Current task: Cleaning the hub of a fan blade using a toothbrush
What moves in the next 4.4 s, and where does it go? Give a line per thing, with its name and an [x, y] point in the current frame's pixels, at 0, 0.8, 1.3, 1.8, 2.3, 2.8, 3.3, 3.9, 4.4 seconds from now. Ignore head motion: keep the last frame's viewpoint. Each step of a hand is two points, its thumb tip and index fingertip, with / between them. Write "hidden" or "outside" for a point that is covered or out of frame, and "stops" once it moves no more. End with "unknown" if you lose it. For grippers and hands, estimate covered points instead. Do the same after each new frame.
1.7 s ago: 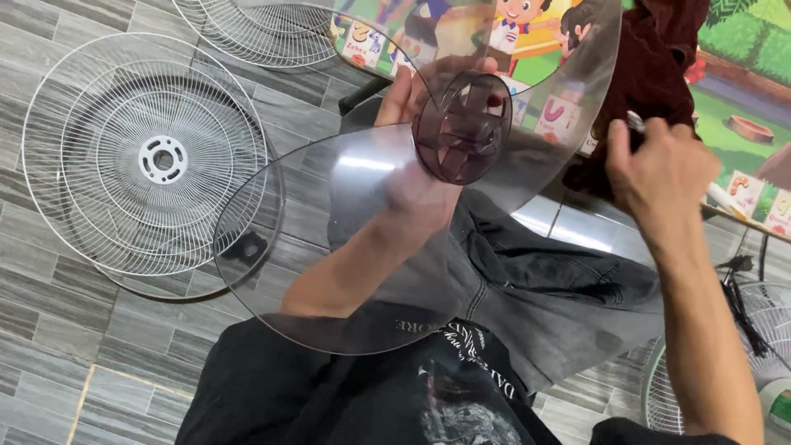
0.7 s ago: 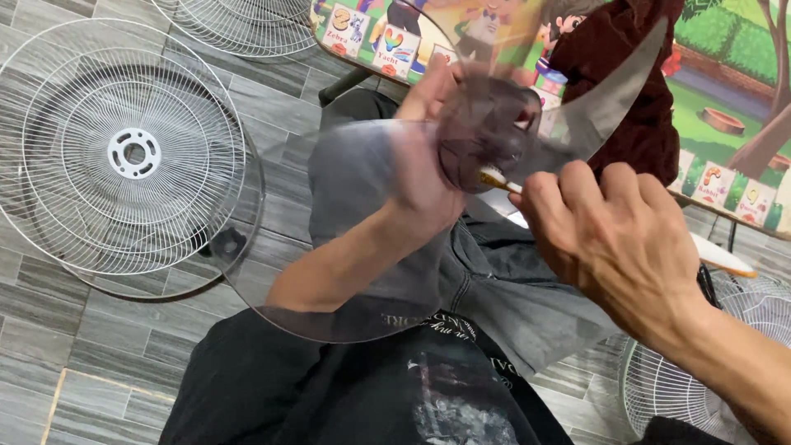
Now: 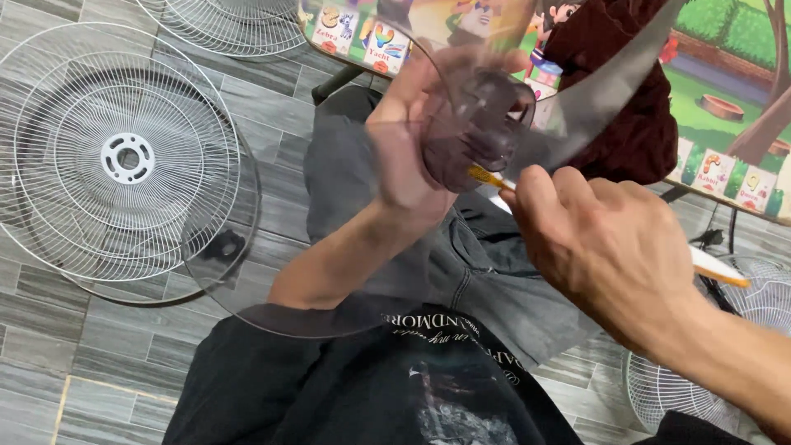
translucent gray plastic fan blade: [476, 130] [479, 163] [482, 181] [465, 178] [481, 144] [488, 108] [476, 166] [384, 153] [416, 175]
white and orange toothbrush: [544, 203] [665, 206] [734, 207] [701, 307] [539, 226] [521, 155] [499, 216] [636, 183] [520, 259]
left hand: [434, 75]/[480, 54] [455, 62]/[543, 111] [445, 92]/[558, 121] [414, 87]/[518, 123] [409, 94]/[515, 81] [390, 70]/[522, 43] [380, 207]/[463, 131] [262, 112]/[363, 68] [399, 212]/[377, 126]
right hand: [531, 184]/[563, 207] [714, 189]/[719, 184] [644, 210]/[698, 209] [660, 332]/[659, 279] [513, 193]/[547, 228] [519, 166]/[528, 216] [479, 204]/[516, 226] [610, 229]/[589, 205] [527, 285]/[516, 237]

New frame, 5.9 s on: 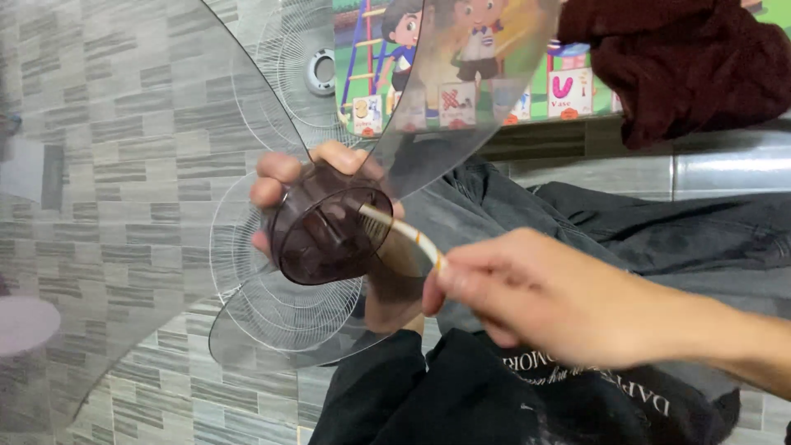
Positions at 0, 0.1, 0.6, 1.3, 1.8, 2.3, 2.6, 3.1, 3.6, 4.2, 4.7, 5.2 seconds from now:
translucent gray plastic fan blade: [330, 227] [331, 227] [335, 211] [364, 194] [377, 130] [459, 96] [489, 88] [457, 97] [458, 97] [458, 93] [445, 97] [449, 90]
white and orange toothbrush: [439, 261] [452, 255] [440, 261] [465, 243] [627, 183] [665, 173] [599, 143] [574, 163] [574, 139] [572, 145] [553, 153] [567, 125]
left hand: [254, 244]/[273, 193] [254, 234]/[270, 183] [260, 235]/[285, 175] [292, 191]/[337, 143] [299, 109]/[345, 63] [433, 76]/[434, 47] [471, 76]/[461, 25] [443, 70]/[423, 40] [460, 88]/[446, 49] [450, 70]/[430, 46] [425, 66]/[412, 42] [393, 62]/[403, 45]
right hand: [451, 282]/[447, 329] [464, 276]/[459, 308] [448, 276]/[446, 295] [470, 260]/[474, 238] [661, 192]/[656, 171] [678, 166]/[670, 140] [592, 128]/[620, 90] [580, 176]/[584, 158] [574, 125]/[599, 76] [603, 106]/[585, 75] [557, 177]/[567, 173] [580, 94]/[587, 52]

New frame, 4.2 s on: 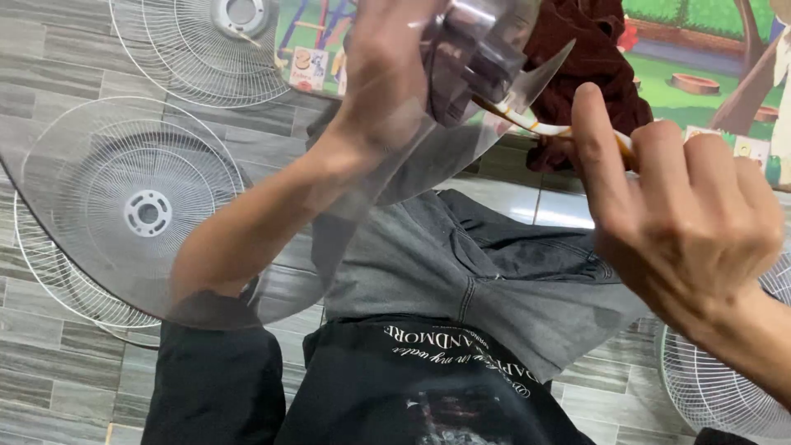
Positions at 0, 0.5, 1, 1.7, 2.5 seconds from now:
translucent gray plastic fan blade: [476, 56] [466, 54] [471, 48] [475, 39] [417, 7]
white and orange toothbrush: [569, 132] [547, 138] [572, 112] [591, 101] [665, 151]
left hand: [473, 30]/outside [454, 14]/outside outside outside outside
right hand: [604, 104]/[602, 70] [550, 158]/[550, 161] [591, 87]/[613, 49] [593, 100]/[604, 69] [668, 171]/[622, 196]

